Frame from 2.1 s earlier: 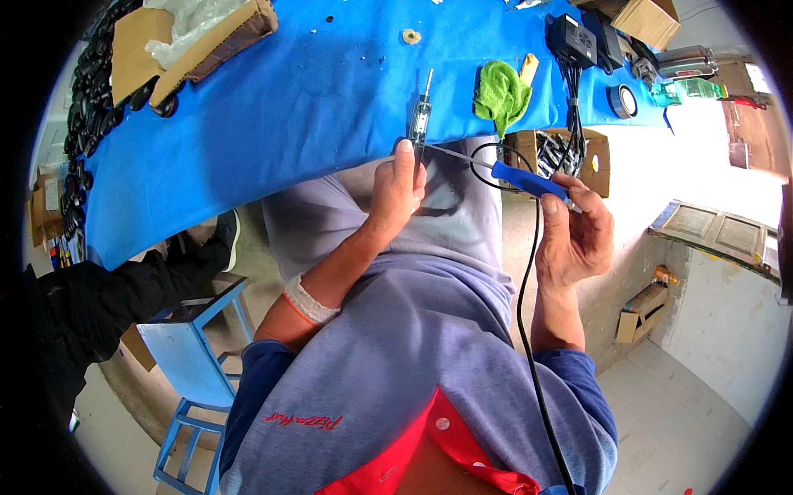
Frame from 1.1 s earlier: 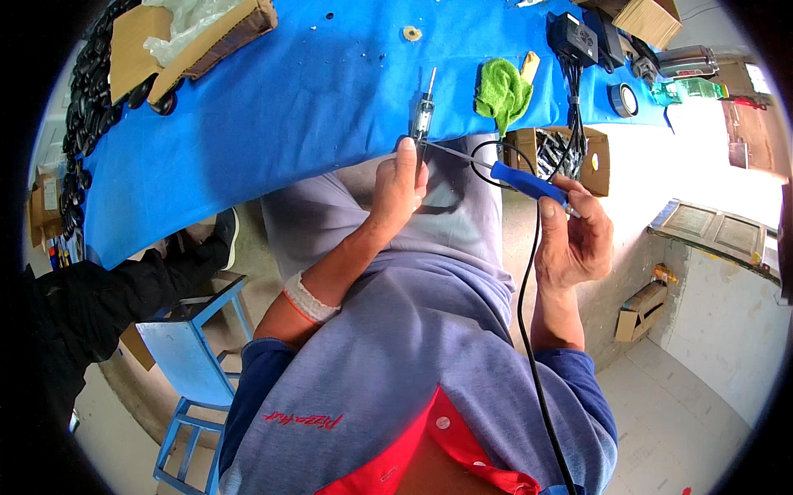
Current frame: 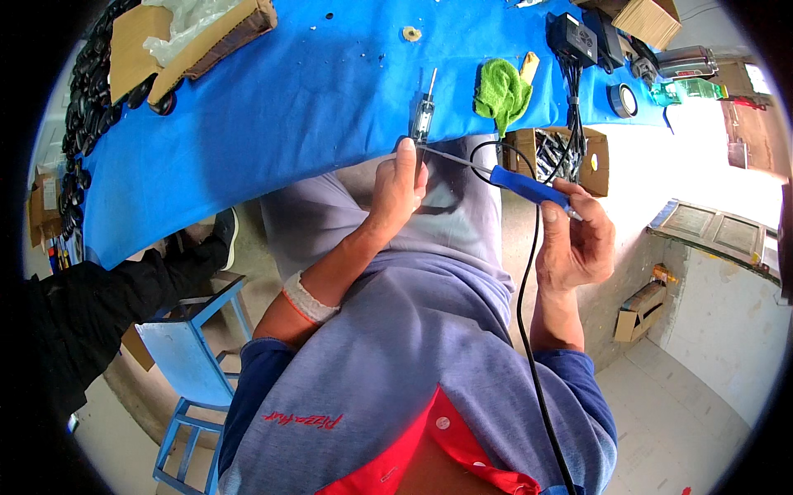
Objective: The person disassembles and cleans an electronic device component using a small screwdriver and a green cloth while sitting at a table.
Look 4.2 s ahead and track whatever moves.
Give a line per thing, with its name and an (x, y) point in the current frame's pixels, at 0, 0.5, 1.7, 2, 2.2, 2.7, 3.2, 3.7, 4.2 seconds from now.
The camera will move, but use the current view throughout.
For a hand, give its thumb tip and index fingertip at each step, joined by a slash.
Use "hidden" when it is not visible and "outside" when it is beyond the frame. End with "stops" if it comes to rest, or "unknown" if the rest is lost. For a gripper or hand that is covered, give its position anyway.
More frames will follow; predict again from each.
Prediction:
slim dark electronic component with metal shaft: (423, 123) (395, 123) (378, 120) (387, 120) (383, 122) (422, 105) (426, 139) (446, 142) (428, 154)
blue-handled screwdriver: (498, 176) (539, 87) (572, 107) (490, 92) (530, 85) (460, 128) (519, 142) (498, 150) (502, 155)
green cloth: (502, 93) (502, 93) (502, 93) (490, 87) (502, 97) (415, 154) (457, 166) (444, 192) (447, 199)
left hand: (403, 139)/(417, 181) (377, 137)/(398, 180) (363, 141)/(389, 184) (370, 138)/(392, 183) (368, 141)/(391, 185) (432, 177)/(428, 175) (401, 160)/(422, 207) (420, 181)/(440, 224) (397, 181)/(423, 219)
right hand: (542, 203)/(576, 198) (566, 126)/(565, 120) (521, 101)/(526, 92) (505, 102)/(506, 72) (515, 97)/(516, 83) (414, 144)/(432, 143) (480, 144)/(490, 136) (440, 178)/(454, 166) (453, 184)/(456, 170)

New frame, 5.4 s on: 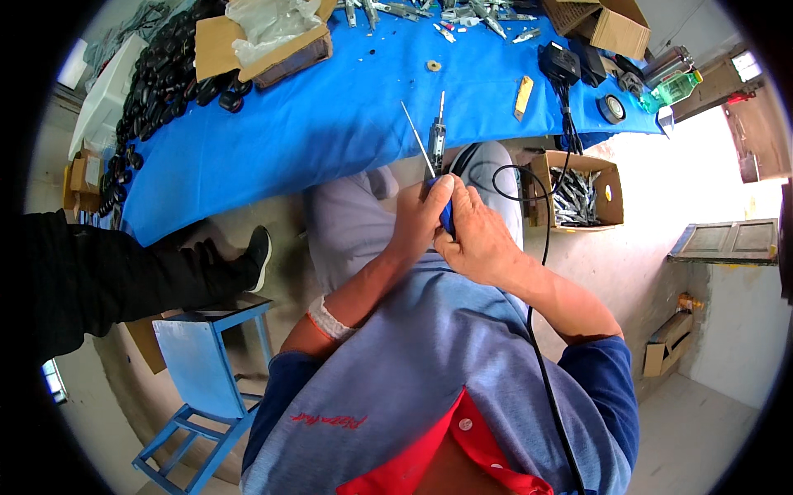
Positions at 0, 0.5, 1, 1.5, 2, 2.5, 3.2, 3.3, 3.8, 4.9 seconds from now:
slim dark electronic component with metal shaft: (437, 144) (439, 152) hidden hidden hidden (498, 242) (402, 146) (405, 145) (393, 150) (391, 142)
blue-handled screwdriver: (436, 184) (437, 196) (483, 247) (483, 206) (471, 227) (480, 258) (421, 192) (421, 186) (478, 137) (460, 181)
green cloth: hidden (489, 180) (442, 154) (475, 130) (448, 160) (445, 125) (475, 50) stops
left hand: (446, 177)/(443, 208) (449, 193)/(438, 220) (488, 227)/(480, 222) (494, 215)/(477, 223) (484, 230)/(473, 229) (494, 248)/(482, 243) (414, 173)/(410, 201) (415, 168)/(415, 198) (374, 161)/(406, 195) (378, 157)/(398, 188)
right hand: (446, 228)/(454, 185) (502, 176)/(498, 161) (445, 164)/(459, 140) (474, 119)/(478, 125) (449, 151)/(461, 155) (448, 125)/(456, 118) (502, 111)/(498, 110) (472, 175)/(468, 165) (497, 159)/(492, 150) (477, 188)/(480, 179)

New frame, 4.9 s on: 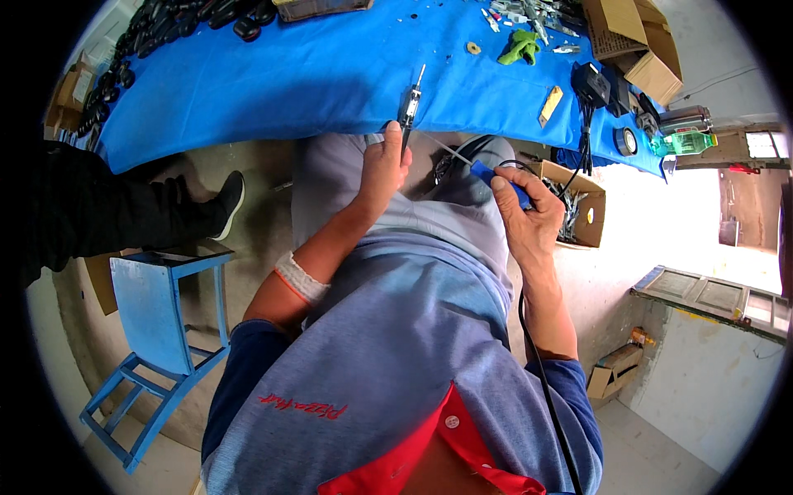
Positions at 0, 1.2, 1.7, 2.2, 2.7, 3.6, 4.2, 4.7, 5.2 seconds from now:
blue-handled screwdriver: (480, 170) (474, 163) (472, 140) (464, 144) stops
right hand: (497, 181)/(500, 173) (504, 166)/(500, 163) (507, 131)/(514, 148) (499, 140)/(508, 148) (489, 150)/(492, 154) (500, 157)/(503, 156) (502, 154)/(504, 155) (509, 151)/(507, 151) (495, 155)/(498, 153)

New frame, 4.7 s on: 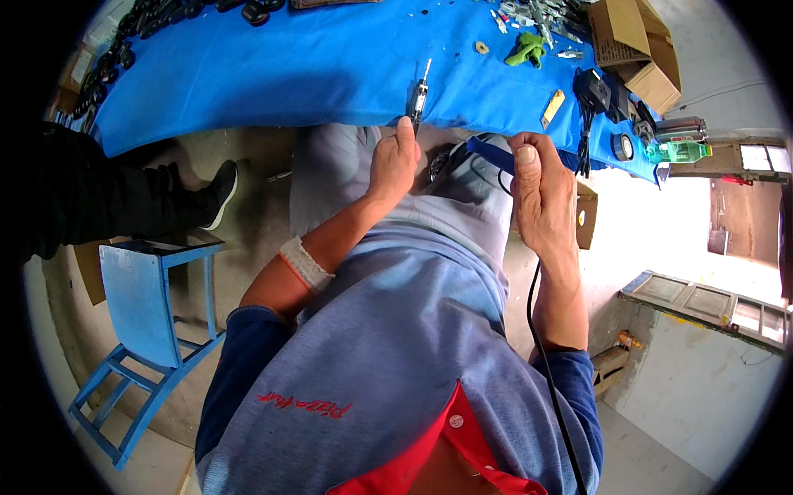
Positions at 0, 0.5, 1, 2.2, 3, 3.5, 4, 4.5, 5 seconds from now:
slim dark electronic component with metal shaft: (419, 104) (419, 103) (418, 104) (417, 104) (419, 112) (453, 127) (467, 141) (463, 162) (469, 145)
blue-handled screwdriver: (475, 145) (476, 145) (477, 147) (477, 148) (506, 64) stops
left hand: (406, 119)/(411, 159) (407, 120)/(411, 159) (407, 119)/(411, 159) (403, 119)/(408, 158) (400, 124)/(410, 166) (430, 133)/(434, 180) (447, 149)/(448, 198) (441, 168)/(444, 217) (453, 164)/(443, 198)
right hand: (519, 148)/(514, 149) (504, 152)/(506, 151) (503, 159)/(505, 155) (509, 157)/(510, 156) (509, 82)/(517, 74) (483, 79)/(464, 91) (491, 90)/(481, 107) (483, 109)/(473, 126) (508, 114)/(487, 121)

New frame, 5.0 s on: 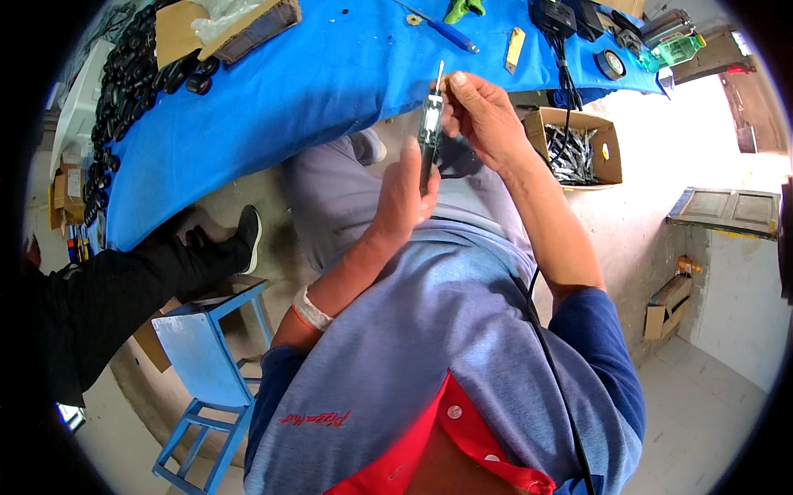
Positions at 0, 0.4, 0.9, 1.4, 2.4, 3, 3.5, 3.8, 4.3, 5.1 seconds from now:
slim dark electronic component with metal shaft: (430, 124) (430, 108) (425, 100) (411, 96) (414, 96) (390, 102) (366, 102) (363, 105) (369, 103) (369, 102)
blue-handled screwdriver: (440, 27) (440, 27) (440, 27) (440, 27) (440, 27) (442, 27) (466, 20) (509, 113) (449, 138) (442, 134)
left hand: (416, 150)/(426, 185) (407, 117)/(426, 169) (400, 113)/(421, 162) (391, 111)/(412, 154) (395, 109)/(417, 148) (375, 119)/(397, 155) (353, 122)/(376, 154) (352, 122)/(376, 154) stops
right hand: (454, 77)/(436, 93) (443, 98)/(426, 100) (435, 91)/(418, 94) (421, 90)/(404, 92) (423, 87)/(408, 92) (460, 49)/(473, 37) (476, 42)/(483, 39) (541, 124)/(536, 116) (477, 144)/(485, 131) (468, 138)/(474, 129)

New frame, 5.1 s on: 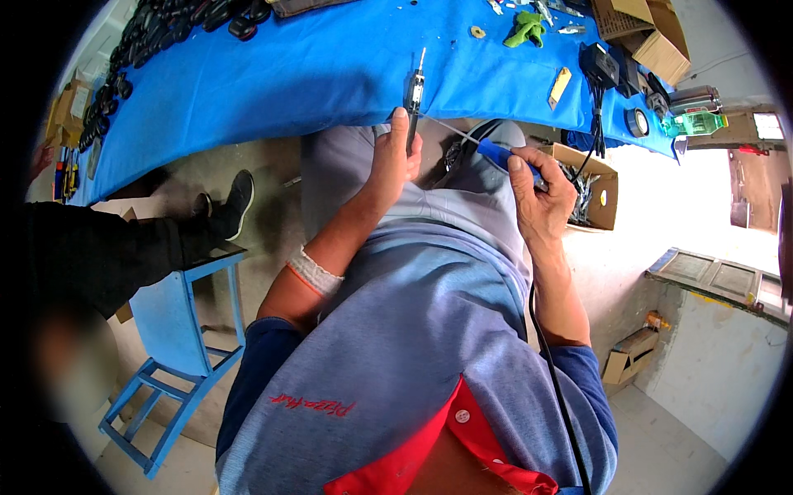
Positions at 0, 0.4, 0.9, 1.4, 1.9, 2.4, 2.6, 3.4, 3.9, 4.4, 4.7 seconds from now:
slim dark electronic component with metal shaft: (415, 98) (418, 95) (418, 95) (416, 94) (416, 93) (415, 94) (415, 94) (412, 96) (428, 101) (430, 88) (401, 52)
blue-handled screwdriver: (486, 148) (486, 142) (491, 127) (494, 126) (493, 127) (494, 125) (494, 127) (499, 117) (542, 123) (564, 135) (509, 88)
left hand: (397, 112)/(413, 149) (405, 110)/(413, 148) (408, 111)/(413, 154) (405, 111)/(413, 150) (406, 111)/(412, 152) (406, 108)/(415, 149) (406, 108)/(415, 149) (397, 109)/(412, 148) (407, 112)/(420, 154) (406, 105)/(418, 149) (369, 76)/(398, 119)
right hand: (512, 160)/(517, 152) (539, 151)/(526, 152) (534, 123)/(537, 135) (532, 124)/(528, 129) (529, 121)/(532, 130) (530, 126)/(532, 125) (531, 127)/(535, 126) (533, 125)/(532, 121) (579, 138)/(566, 133) (590, 151)/(576, 146) (548, 108)/(527, 101)

